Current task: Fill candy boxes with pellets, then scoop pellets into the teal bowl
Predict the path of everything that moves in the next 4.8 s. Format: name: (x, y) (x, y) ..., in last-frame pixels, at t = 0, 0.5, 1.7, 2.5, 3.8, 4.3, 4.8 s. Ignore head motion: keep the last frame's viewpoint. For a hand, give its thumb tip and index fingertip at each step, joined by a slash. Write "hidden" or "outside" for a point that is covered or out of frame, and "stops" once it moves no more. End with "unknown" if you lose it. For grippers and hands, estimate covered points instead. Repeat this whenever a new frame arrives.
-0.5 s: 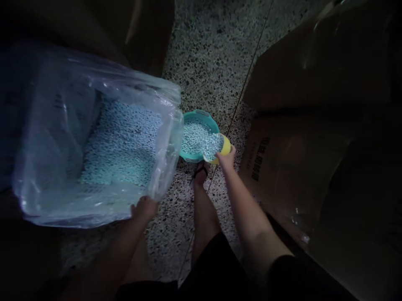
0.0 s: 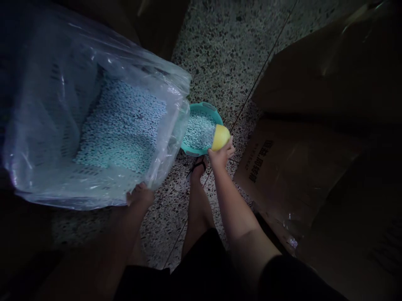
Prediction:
small yellow bowl: (219, 138) (219, 131) (103, 164) (113, 131) (108, 112) (128, 144) (132, 157)
left hand: (151, 189)/(145, 189) (151, 189)/(145, 186) (111, 193)/(117, 191) (110, 193)/(117, 193) (111, 194)/(118, 193) (111, 193)/(116, 194) (104, 173)/(111, 168)
right hand: (211, 150)/(232, 137) (210, 144)/(235, 129) (116, 176)/(98, 159) (130, 143)/(106, 126) (125, 133)/(104, 109) (135, 156)/(130, 134) (123, 170)/(143, 151)

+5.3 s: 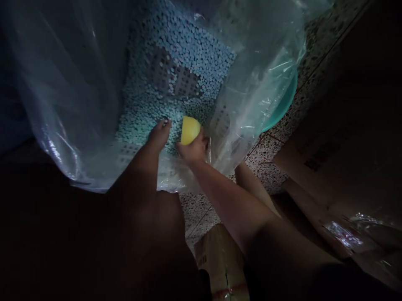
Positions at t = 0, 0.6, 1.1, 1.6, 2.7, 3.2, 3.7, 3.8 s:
small yellow bowl: (190, 131) (185, 128) (186, 129) (187, 128) (307, 136) (299, 120) (298, 109) (299, 108)
left hand: (172, 123)/(172, 124) (170, 119)/(164, 118) (159, 121)/(148, 116) (176, 126)/(177, 127) (324, 163)/(342, 143) (265, 136)/(251, 117) (219, 148)/(215, 142) (218, 148)/(214, 142)
right hand: (177, 143)/(201, 127) (177, 145)/(197, 122) (179, 145)/(198, 122) (179, 145)/(196, 123) (326, 172)/(318, 131) (306, 127)/(306, 115) (292, 112)/(307, 106) (292, 113)/(310, 105)

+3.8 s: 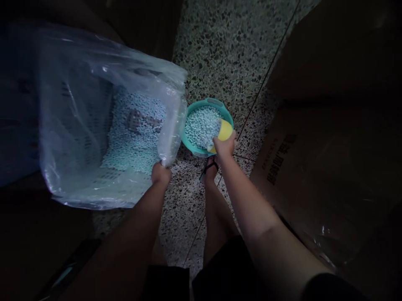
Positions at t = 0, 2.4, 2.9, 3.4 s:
small yellow bowl: (222, 135) (115, 97) (117, 113) (119, 127)
right hand: (215, 139)/(233, 131) (119, 112)/(118, 85) unknown

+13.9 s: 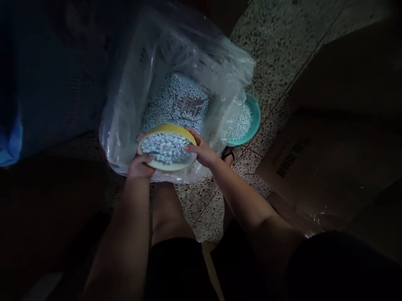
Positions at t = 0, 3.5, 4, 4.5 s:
small yellow bowl: (167, 147) (154, 129) (150, 128) (156, 132)
left hand: (153, 157)/(147, 134) (152, 135)/(140, 123) (157, 137)/(142, 122) (157, 132)/(145, 124)
right hand: (184, 147)/(183, 129) (185, 141)/(188, 138) (164, 130)/(164, 127) (177, 121)/(181, 116)

